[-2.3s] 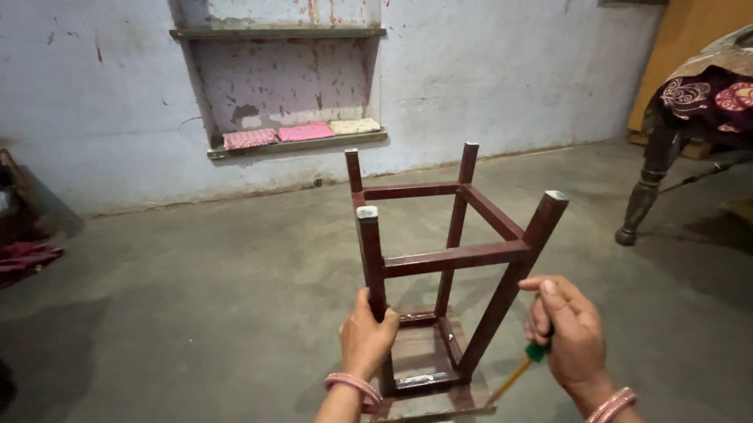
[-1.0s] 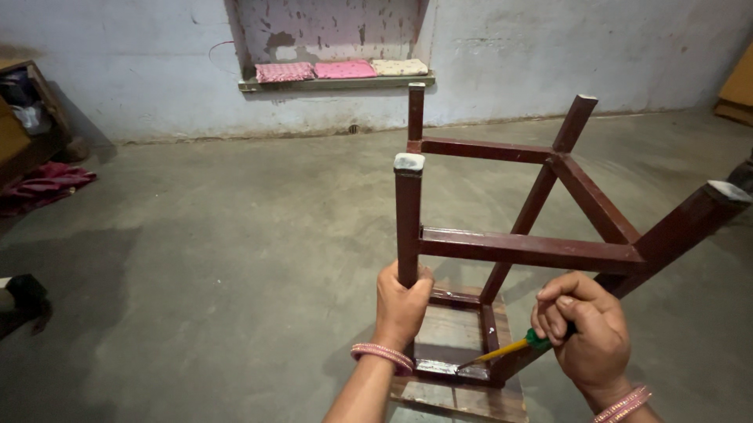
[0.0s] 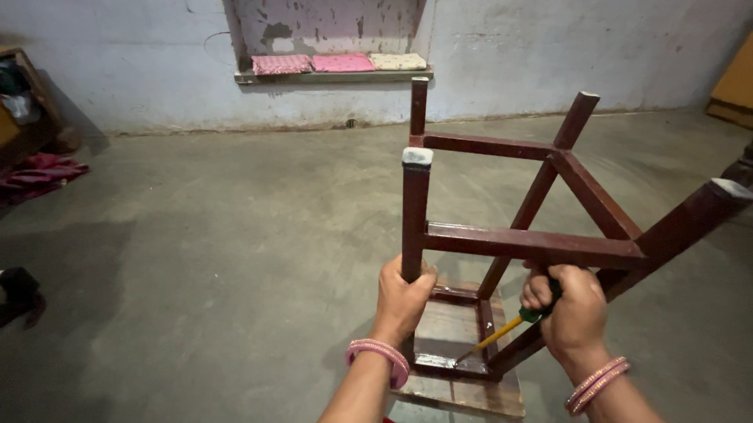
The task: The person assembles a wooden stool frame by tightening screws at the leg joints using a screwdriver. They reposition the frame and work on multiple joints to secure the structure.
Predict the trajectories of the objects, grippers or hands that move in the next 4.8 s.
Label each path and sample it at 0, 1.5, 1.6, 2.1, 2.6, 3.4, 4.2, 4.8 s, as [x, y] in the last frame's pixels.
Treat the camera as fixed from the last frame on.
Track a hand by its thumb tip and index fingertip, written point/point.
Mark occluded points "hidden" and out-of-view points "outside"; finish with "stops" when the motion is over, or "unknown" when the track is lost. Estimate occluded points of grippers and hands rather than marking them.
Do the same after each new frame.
green screwdriver handle: [540, 304] [544, 315] [537, 315] [526, 309] [530, 307] [537, 314] [536, 305] [522, 298]
left hand: [433, 268]/[424, 281] [472, 349]/[476, 327] [492, 351]/[496, 328] [498, 346]/[493, 340] [498, 343]/[496, 336] [504, 348]/[500, 339] [429, 275]/[400, 291] [424, 273]/[423, 286]
right hand: [557, 267]/[536, 272] [557, 279]/[535, 283] [547, 281]/[525, 284] [533, 266]/[510, 273] [536, 267]/[529, 289] [550, 276]/[548, 283] [550, 263]/[537, 275] [530, 260]/[515, 286]

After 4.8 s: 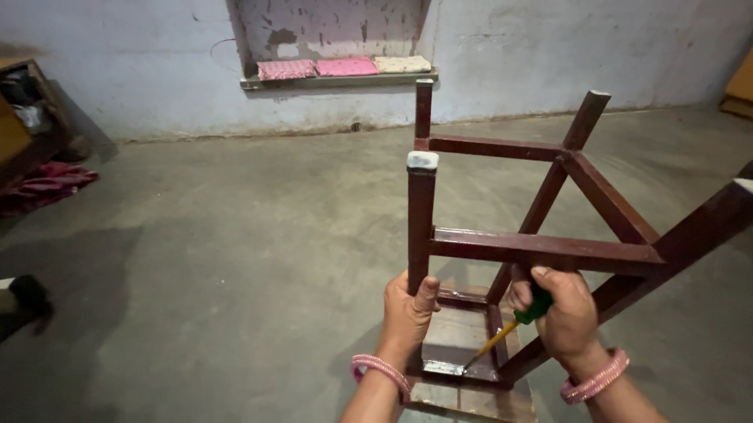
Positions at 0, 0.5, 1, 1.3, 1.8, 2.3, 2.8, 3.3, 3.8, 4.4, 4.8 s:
green screwdriver handle: [535, 305] [572, 345] [578, 354] [579, 355] [582, 353] [582, 348] [559, 336] [561, 335] [550, 333] [565, 383] [530, 369]
yellow-sleeved screwdriver shaft: [492, 343] [509, 358] [511, 365] [513, 364] [514, 363] [514, 360] [501, 355] [502, 354] [501, 353] [498, 372] [475, 364]
left hand: [435, 281]/[433, 292] [445, 279]/[440, 293] stops
right hand: [544, 266]/[528, 293] [560, 368]/[559, 346] [573, 368]/[572, 355] [576, 366]/[583, 357] [579, 369]/[586, 358] [579, 361]/[568, 343] [577, 336]/[562, 323] [585, 336]/[570, 330] [557, 337]/[565, 331] [567, 398]/[574, 384] [528, 379]/[526, 361]

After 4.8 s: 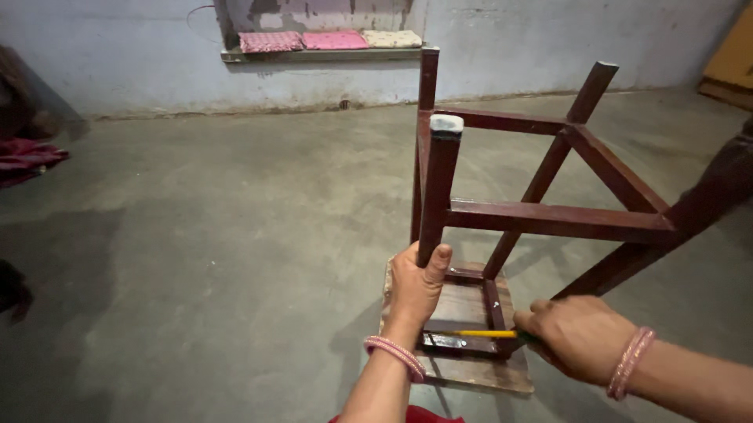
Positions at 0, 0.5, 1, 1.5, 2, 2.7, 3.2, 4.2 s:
green screwdriver handle: [531, 336] [529, 317] [585, 312] [575, 305] [570, 305] [571, 304] [566, 305] [561, 308]
yellow-sleeved screwdriver shaft: [476, 334] [476, 323] [525, 337] [517, 327] [513, 327] stops
right hand: [530, 346]/[526, 329] [517, 329]/[527, 312] [582, 318]/[586, 306] [574, 313]/[574, 302] [569, 311]/[573, 304] [570, 311]/[577, 305] [564, 308]/[567, 301] [556, 316]/[588, 304]

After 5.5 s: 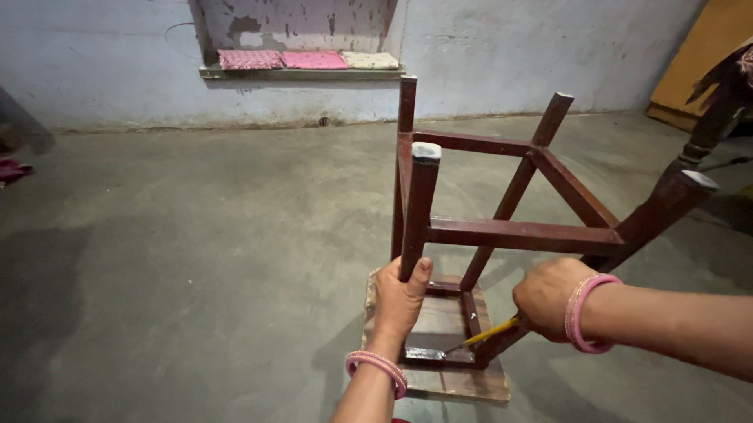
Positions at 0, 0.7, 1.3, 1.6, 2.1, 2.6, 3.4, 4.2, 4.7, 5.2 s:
green screwdriver handle: [529, 317] [544, 330] [538, 327] [541, 329] [543, 330] [536, 330] [532, 311] [538, 340] [521, 333] [526, 316]
right hand: [539, 321]/[552, 316] [545, 336]/[548, 328] [540, 334]/[533, 325] [541, 337]/[539, 328] [543, 337]/[539, 327] [537, 339]/[538, 333] [540, 316]/[550, 315] [553, 351]/[538, 330] [537, 336]/[527, 332] [539, 312]/[529, 304]

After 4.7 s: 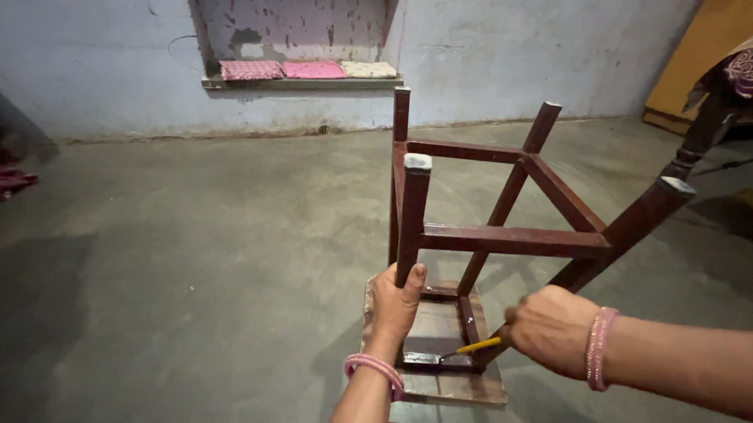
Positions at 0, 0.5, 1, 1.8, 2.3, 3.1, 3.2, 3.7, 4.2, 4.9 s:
green screwdriver handle: [515, 336] [520, 320] [539, 337] [579, 357] [569, 352] [558, 370] [547, 364] [528, 355] [596, 330] [548, 356]
yellow-sleeved screwdriver shaft: [473, 348] [475, 339] [487, 348] [476, 371] [456, 362] [436, 368] [435, 367] [421, 352] [322, 347] [367, 352]
left hand: [425, 265]/[413, 289] [430, 276]/[410, 289] [460, 366]/[452, 349] [542, 370]/[508, 369] [527, 364]/[492, 363] [508, 376]/[462, 378] [507, 380]/[467, 381] [484, 362]/[448, 362] [336, 347]/[323, 358] [387, 352]/[356, 360]
right hand: [530, 339]/[521, 336] [533, 315]/[523, 307] [549, 345]/[546, 331] [580, 379]/[594, 352] [576, 378]/[588, 348] [557, 392]/[572, 376] [552, 388]/[563, 368] [533, 375]/[548, 350] [585, 344]/[607, 330] [544, 371]/[550, 357]

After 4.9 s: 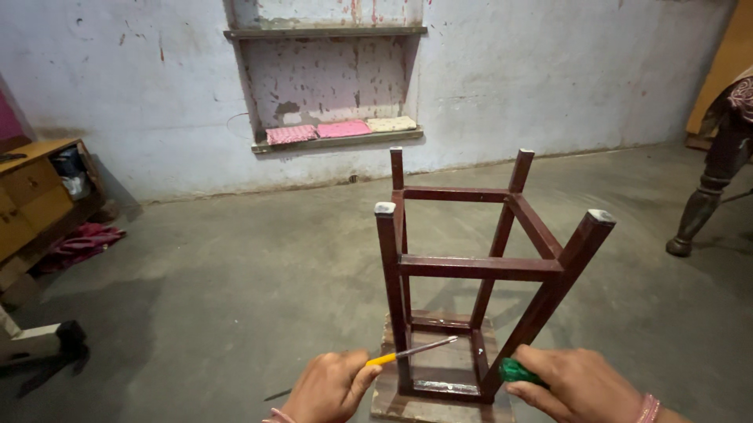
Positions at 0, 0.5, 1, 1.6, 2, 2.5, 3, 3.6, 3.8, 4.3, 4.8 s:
green screwdriver handle: [519, 372] [484, 385] [483, 397] [484, 404] [482, 393] [479, 403] [491, 400] [487, 405] [485, 407] [490, 406] [479, 407]
yellow-sleeved screwdriver shaft: [362, 367] [317, 307] [339, 315] [343, 322] [348, 330] [358, 332] [369, 329] [369, 334] [376, 337] [399, 333] [394, 347]
left hand: [376, 365]/[355, 375] [273, 286]/[310, 303] [285, 290]/[325, 309] [293, 299]/[334, 314] [306, 319]/[344, 321] [326, 316]/[358, 322] [338, 313]/[366, 317] [344, 322]/[375, 329] [353, 327]/[385, 334] [376, 317]/[406, 335] [385, 341]/[412, 350]
right hand: [513, 384]/[523, 374] [476, 396]/[481, 395] [467, 411]/[472, 407] [468, 418]/[464, 400] [465, 406]/[470, 388] [464, 417]/[476, 404] [479, 409]/[475, 404] [465, 416]/[468, 394] [467, 418]/[467, 399] [476, 408]/[467, 400] [463, 413]/[457, 394]

